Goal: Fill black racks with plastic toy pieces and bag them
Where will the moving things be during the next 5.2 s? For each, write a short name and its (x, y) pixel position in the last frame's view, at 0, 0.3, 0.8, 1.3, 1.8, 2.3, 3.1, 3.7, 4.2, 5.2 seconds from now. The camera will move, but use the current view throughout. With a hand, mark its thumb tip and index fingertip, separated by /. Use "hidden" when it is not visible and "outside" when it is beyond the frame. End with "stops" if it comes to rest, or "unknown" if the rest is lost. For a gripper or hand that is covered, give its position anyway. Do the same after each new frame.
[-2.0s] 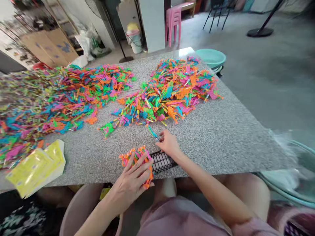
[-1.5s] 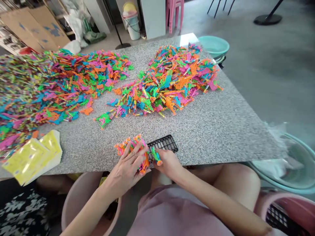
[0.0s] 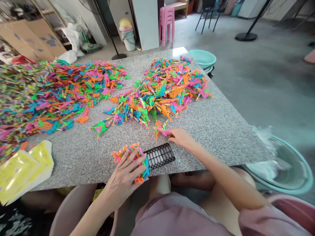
pink and green toy piece: (164, 132) (163, 143) (145, 156) hidden hidden hidden hidden hidden hidden hidden
orange and green toy piece: (157, 127) (157, 127) (157, 127) (160, 127) (160, 139) (185, 149) (193, 152) (200, 155) (194, 151) (148, 163)
left hand: (142, 176)/(146, 168) (142, 176)/(146, 170) (140, 174)/(146, 170) (146, 178)/(148, 171) (147, 157)/(142, 134) (189, 158)/(179, 149) (200, 147)/(181, 141) (201, 150)/(183, 145) (197, 148)/(179, 146) (150, 178)/(149, 164)
right hand: (169, 139)/(170, 139) (161, 152)/(160, 152) (147, 153)/(143, 147) (164, 128)/(160, 126) (164, 157)/(164, 156) (179, 166)/(185, 172) (199, 162)/(190, 147) (212, 163)/(201, 144) (201, 164)/(190, 146) (154, 167)/(151, 162)

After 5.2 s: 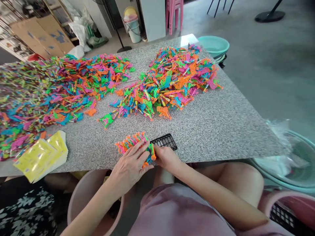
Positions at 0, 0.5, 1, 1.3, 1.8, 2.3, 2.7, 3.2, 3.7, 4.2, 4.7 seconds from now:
black plastic rack: (154, 146) (154, 148) (154, 150) (152, 151) (152, 152) (153, 151) (153, 150) (152, 149) (151, 148) (152, 151) (152, 150)
orange toy piece: (164, 112) (162, 109) (168, 121) (164, 131) (148, 140) hidden hidden hidden hidden hidden hidden
green toy piece: hidden hidden hidden hidden hidden hidden (168, 120) (168, 145) (160, 152) (152, 149) (153, 150)
left hand: (153, 167)/(153, 154) (151, 163)/(154, 151) (151, 163)/(153, 150) (152, 163)/(154, 151) (152, 161)/(153, 151) (150, 162)/(154, 151) (148, 163)/(153, 153) (148, 162)/(153, 151) (148, 162)/(154, 150) (151, 163)/(156, 151) (149, 161)/(156, 151)
right hand: (157, 158)/(154, 153) (169, 119)/(162, 116) (163, 133)/(164, 132) (159, 140)/(158, 136) (150, 143)/(147, 140) (143, 95)/(142, 87) (171, 124)/(176, 124) (165, 154)/(164, 150) (158, 158)/(156, 153) (157, 123)/(148, 119) (185, 137)/(179, 137)

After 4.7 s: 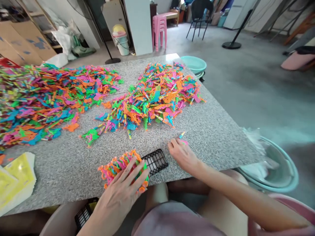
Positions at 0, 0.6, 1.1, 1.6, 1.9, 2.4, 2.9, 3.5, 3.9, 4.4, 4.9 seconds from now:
black plastic rack: (144, 167) (143, 169) (139, 170) (143, 169) (142, 169) (140, 170) (139, 172) (141, 169) (140, 170) (138, 170) (137, 170)
pink and green toy piece: (183, 139) (159, 152) (146, 161) (144, 166) (144, 167) hidden hidden hidden hidden hidden hidden
blue toy piece: (131, 126) (131, 126) (131, 126) (135, 130) (137, 132) (156, 170) (149, 174) (149, 173) (149, 173) (148, 173) hidden
orange and blue toy piece: hidden hidden hidden hidden hidden hidden hidden (172, 140) (177, 142) (158, 153) (143, 159)
left hand: (141, 185)/(149, 171) (140, 186)/(147, 173) (139, 185)/(147, 172) (139, 183)/(146, 172) (142, 187)/(146, 174) (145, 183)/(146, 179) (143, 183)/(152, 170) (143, 183)/(150, 171) (142, 185)/(149, 173) stops
right hand: (178, 152)/(172, 152) (160, 156)/(157, 155) (144, 160)/(141, 159) unknown

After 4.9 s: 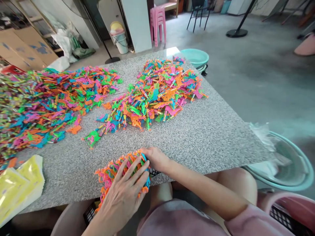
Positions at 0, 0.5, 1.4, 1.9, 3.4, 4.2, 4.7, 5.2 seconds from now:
pink and orange toy piece: (171, 111) (174, 114) (174, 171) (167, 164) hidden hidden hidden hidden
orange and pink toy piece: hidden hidden hidden hidden hidden (182, 120) (151, 159) (150, 163)
left hand: (143, 185)/(150, 175) (143, 183)/(150, 171) (145, 185)/(150, 173) (144, 185)/(150, 175) (148, 179)/(154, 167) (150, 181)/(154, 171) (151, 181)/(154, 170) (149, 180)/(155, 168)
right hand: (145, 162)/(140, 159) (169, 127)/(163, 126) (167, 169)/(164, 166) (160, 172)/(163, 175) (158, 126)/(157, 120) (174, 129)/(174, 129) (149, 158)/(146, 157) (178, 136)/(172, 134)

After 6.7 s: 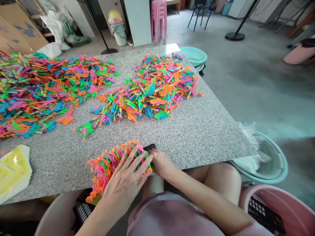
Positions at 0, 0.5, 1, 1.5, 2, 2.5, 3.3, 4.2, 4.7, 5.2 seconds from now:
blue and green toy piece: (161, 115) (161, 115) (160, 109) (170, 123) (165, 138) (146, 150) hidden hidden hidden hidden
blue toy piece: hidden hidden hidden (149, 112) (149, 112) (149, 112) (156, 120) (165, 142) (158, 151) (152, 162)
left hand: (147, 171)/(153, 156) (145, 171)/(150, 157) (145, 171)/(150, 158) (145, 171)/(151, 158) (144, 170)/(150, 158) (143, 171)/(150, 159) (147, 171)/(151, 158) (144, 169)/(151, 160) (145, 170)/(150, 162) (147, 169)/(151, 156)
right hand: (151, 164)/(150, 165) (171, 121)/(167, 120) (156, 115)/(152, 113) (167, 132)/(169, 128) (161, 150)/(161, 149) (146, 149)/(142, 147) (162, 125)/(160, 119) (166, 151)/(167, 145) (154, 162)/(156, 161) (154, 165)/(152, 164)

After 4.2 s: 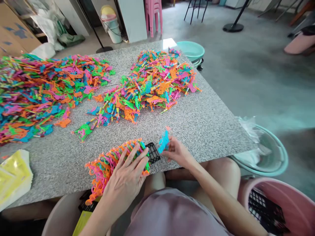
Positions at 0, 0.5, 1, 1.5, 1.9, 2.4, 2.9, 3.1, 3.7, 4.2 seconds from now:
black plastic rack: (128, 164) (128, 163) (126, 164) (124, 165) (126, 164) (124, 164) (124, 163) (123, 163) (123, 164) (121, 166)
blue toy piece: (163, 142) (157, 151) (152, 161) (146, 158) (146, 158) (145, 161) hidden hidden hidden hidden
pink and orange toy piece: hidden hidden hidden hidden hidden (172, 120) (150, 143) (144, 148) hidden hidden
left hand: (143, 170)/(150, 161) (144, 170)/(149, 162) (146, 169)/(150, 156) (148, 166)/(151, 153) (145, 166)/(148, 154) (141, 171)/(147, 159) (141, 172)/(148, 159) (143, 170)/(148, 157) (144, 163)/(150, 155) (145, 163)/(150, 153)
right hand: (165, 150)/(166, 144) (153, 161)/(156, 161) (154, 165)/(152, 163) (151, 164)/(148, 161) (158, 121)/(160, 116) (178, 124)/(175, 126) (146, 148)/(144, 145) (143, 148)/(140, 145) (161, 104)/(155, 98) (177, 126)/(172, 124)

